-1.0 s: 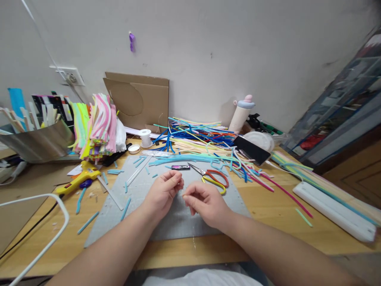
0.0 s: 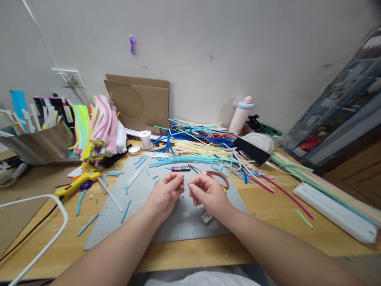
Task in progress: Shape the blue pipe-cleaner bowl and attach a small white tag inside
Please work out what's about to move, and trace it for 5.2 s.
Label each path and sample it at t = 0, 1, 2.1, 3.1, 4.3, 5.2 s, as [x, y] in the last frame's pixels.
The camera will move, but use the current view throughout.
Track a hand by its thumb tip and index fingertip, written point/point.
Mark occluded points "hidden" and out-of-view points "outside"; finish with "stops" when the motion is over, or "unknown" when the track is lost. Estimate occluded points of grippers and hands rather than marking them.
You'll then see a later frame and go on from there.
left hand: [185, 177]/[183, 179] [191, 181]/[188, 182] [190, 179]/[188, 183] [186, 177]/[187, 187] [187, 179]/[183, 189] [189, 182]/[185, 190]
right hand: [188, 184]/[190, 189] [189, 184]/[191, 187] [193, 184]/[189, 185] [190, 183]/[189, 182] [187, 188]/[185, 186] [190, 182]/[186, 182]

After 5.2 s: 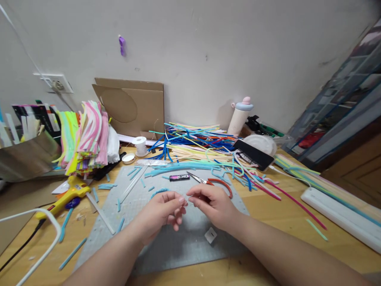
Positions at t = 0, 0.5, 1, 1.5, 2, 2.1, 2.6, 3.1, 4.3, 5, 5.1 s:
needle with thin clear thread: [188, 199] [186, 201] [185, 199] [187, 202] [187, 208] [187, 209] [186, 210] [189, 199] [188, 206] stops
left hand: [189, 199]/[186, 207] [190, 198]/[183, 208] [186, 195]/[184, 203] [190, 201]/[184, 209] [190, 210]/[182, 216] [189, 211]/[180, 217] [189, 212]/[179, 218] [186, 202]/[188, 198] [192, 206]/[184, 213] [190, 207]/[186, 212] [189, 209]/[186, 212]
right hand: [190, 198]/[186, 196] [189, 201]/[191, 199] [189, 199]/[189, 202] [189, 201]/[189, 204] [189, 207]/[186, 201] [189, 208]/[186, 204] [189, 207]/[188, 210] [195, 199]/[191, 203] [193, 204]/[189, 208] stops

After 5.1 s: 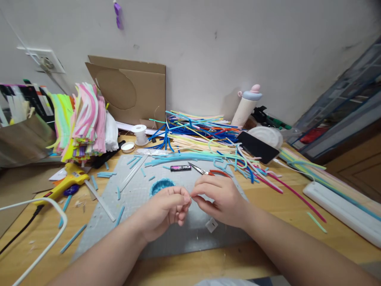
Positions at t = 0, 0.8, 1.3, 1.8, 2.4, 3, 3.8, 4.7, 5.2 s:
needle with thin clear thread: [191, 197] [192, 192] [193, 189] [192, 191] stops
left hand: [192, 200]/[188, 202] [195, 194]/[190, 199] [195, 191]/[189, 194] [195, 190]/[189, 193] [191, 187]/[184, 187] [193, 187]/[185, 189] [190, 187]/[186, 190] [190, 187]/[188, 184] [189, 192]/[189, 194]
right hand: [197, 197]/[191, 200] [197, 193]/[197, 196] [199, 189]/[197, 192] [196, 191]/[190, 192] [192, 191]/[190, 192] [190, 191]/[192, 194] [190, 191]/[189, 201] [192, 194]/[196, 199] [193, 197]/[197, 201]

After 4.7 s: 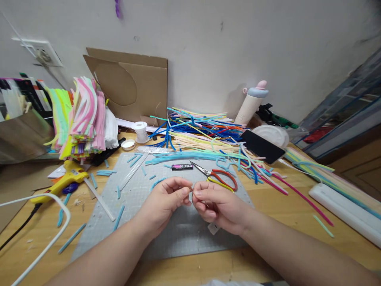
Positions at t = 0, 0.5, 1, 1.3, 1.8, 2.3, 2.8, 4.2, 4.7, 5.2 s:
blue pipe-cleaner bowl: [160, 184] [160, 184] [160, 184] [160, 184] [160, 184] [160, 184] [160, 184] hidden [168, 193] [170, 178]
needle with thin clear thread: [192, 191] [193, 194] [191, 194] [190, 191] [190, 193] [190, 192] [192, 193] [192, 198] [196, 179] [192, 188]
left hand: [193, 189]/[190, 185] [191, 194]/[191, 196] [191, 191]/[188, 198] [188, 187]/[186, 194] [189, 187]/[185, 192] [190, 187]/[187, 194] [195, 190]/[191, 193] [185, 196]/[190, 203] [172, 212]/[178, 169] [191, 188]/[190, 185]
right hand: [194, 196]/[199, 201] [196, 199]/[199, 203] [194, 193]/[194, 204] [195, 193]/[196, 194] [193, 194]/[197, 195] [191, 191]/[191, 199] [192, 194]/[195, 202] [194, 200]/[200, 208] [199, 180]/[203, 187] [192, 188]/[196, 197]

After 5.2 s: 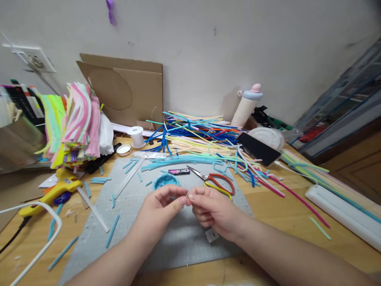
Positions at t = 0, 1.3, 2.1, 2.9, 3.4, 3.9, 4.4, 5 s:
needle with thin clear thread: [188, 196] [187, 201] [191, 208] [192, 201] stops
left hand: [188, 195]/[187, 192] [186, 196]/[186, 200] [193, 214]/[186, 220] [195, 213]/[194, 206] [186, 202]/[184, 202] [187, 203]/[184, 210] [192, 202]/[187, 201] [190, 201]/[186, 207]
right hand: [188, 196]/[193, 205] [191, 206]/[186, 207] [191, 209]/[192, 206] [195, 198]/[194, 200] [195, 203]/[196, 207] [197, 203]/[198, 207] [198, 204]/[197, 209] [199, 206]/[196, 211]

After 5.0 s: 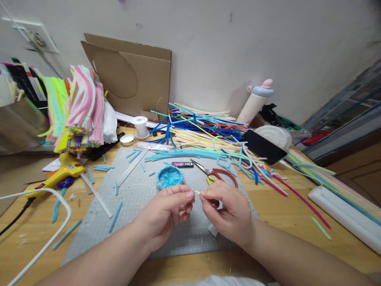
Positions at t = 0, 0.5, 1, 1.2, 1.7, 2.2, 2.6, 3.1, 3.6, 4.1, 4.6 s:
right hand: [204, 198]/[202, 202] [201, 192]/[203, 193] [205, 198]/[203, 201] [204, 197]/[204, 200] [203, 192]/[202, 195] [197, 191]/[197, 190] [199, 196]/[197, 200] [198, 193]/[196, 196] [197, 193]/[199, 195] [196, 192]/[198, 194] [197, 195]/[200, 197]

